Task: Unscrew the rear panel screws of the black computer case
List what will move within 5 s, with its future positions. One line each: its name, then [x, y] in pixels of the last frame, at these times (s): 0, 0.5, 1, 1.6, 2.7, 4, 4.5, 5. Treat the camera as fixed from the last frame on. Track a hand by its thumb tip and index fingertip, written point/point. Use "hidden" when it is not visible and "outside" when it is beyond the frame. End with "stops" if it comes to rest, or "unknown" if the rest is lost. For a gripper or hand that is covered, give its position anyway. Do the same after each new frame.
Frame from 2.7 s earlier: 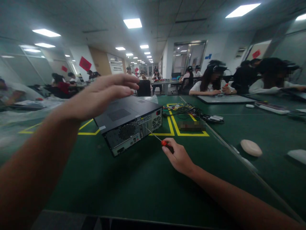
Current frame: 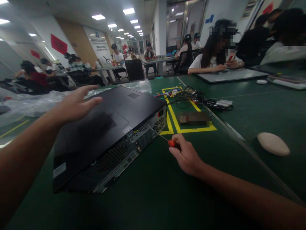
black computer case: [108, 136] [108, 135] [104, 145] stops
orange and black screwdriver: [170, 142] [159, 152] [158, 153] [159, 155] [157, 157] [152, 159] stops
left hand: [100, 99]/[96, 87] [171, 113]/[172, 105] [168, 109]/[170, 100] [163, 104]/[169, 101] stops
right hand: [170, 145]/[171, 145] [162, 157]/[158, 150] [163, 159]/[157, 152] [163, 161]/[158, 155] [161, 163]/[157, 156] [154, 170]/[157, 162] [158, 165]/[157, 161] [156, 168]/[158, 159]

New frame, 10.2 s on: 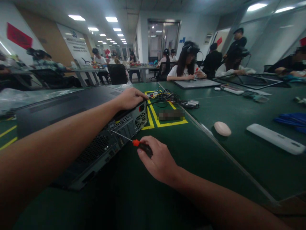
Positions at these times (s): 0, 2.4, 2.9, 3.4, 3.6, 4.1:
orange and black screwdriver: [135, 142] hidden [150, 137] [144, 137] [141, 138] [139, 139]

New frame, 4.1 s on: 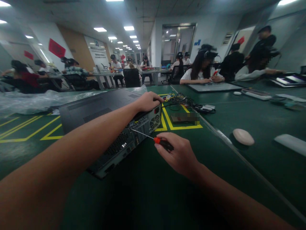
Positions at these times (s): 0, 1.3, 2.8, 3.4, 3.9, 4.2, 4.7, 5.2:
left hand: [158, 103]/[164, 102] [159, 104]/[163, 103] [157, 109]/[159, 100] stops

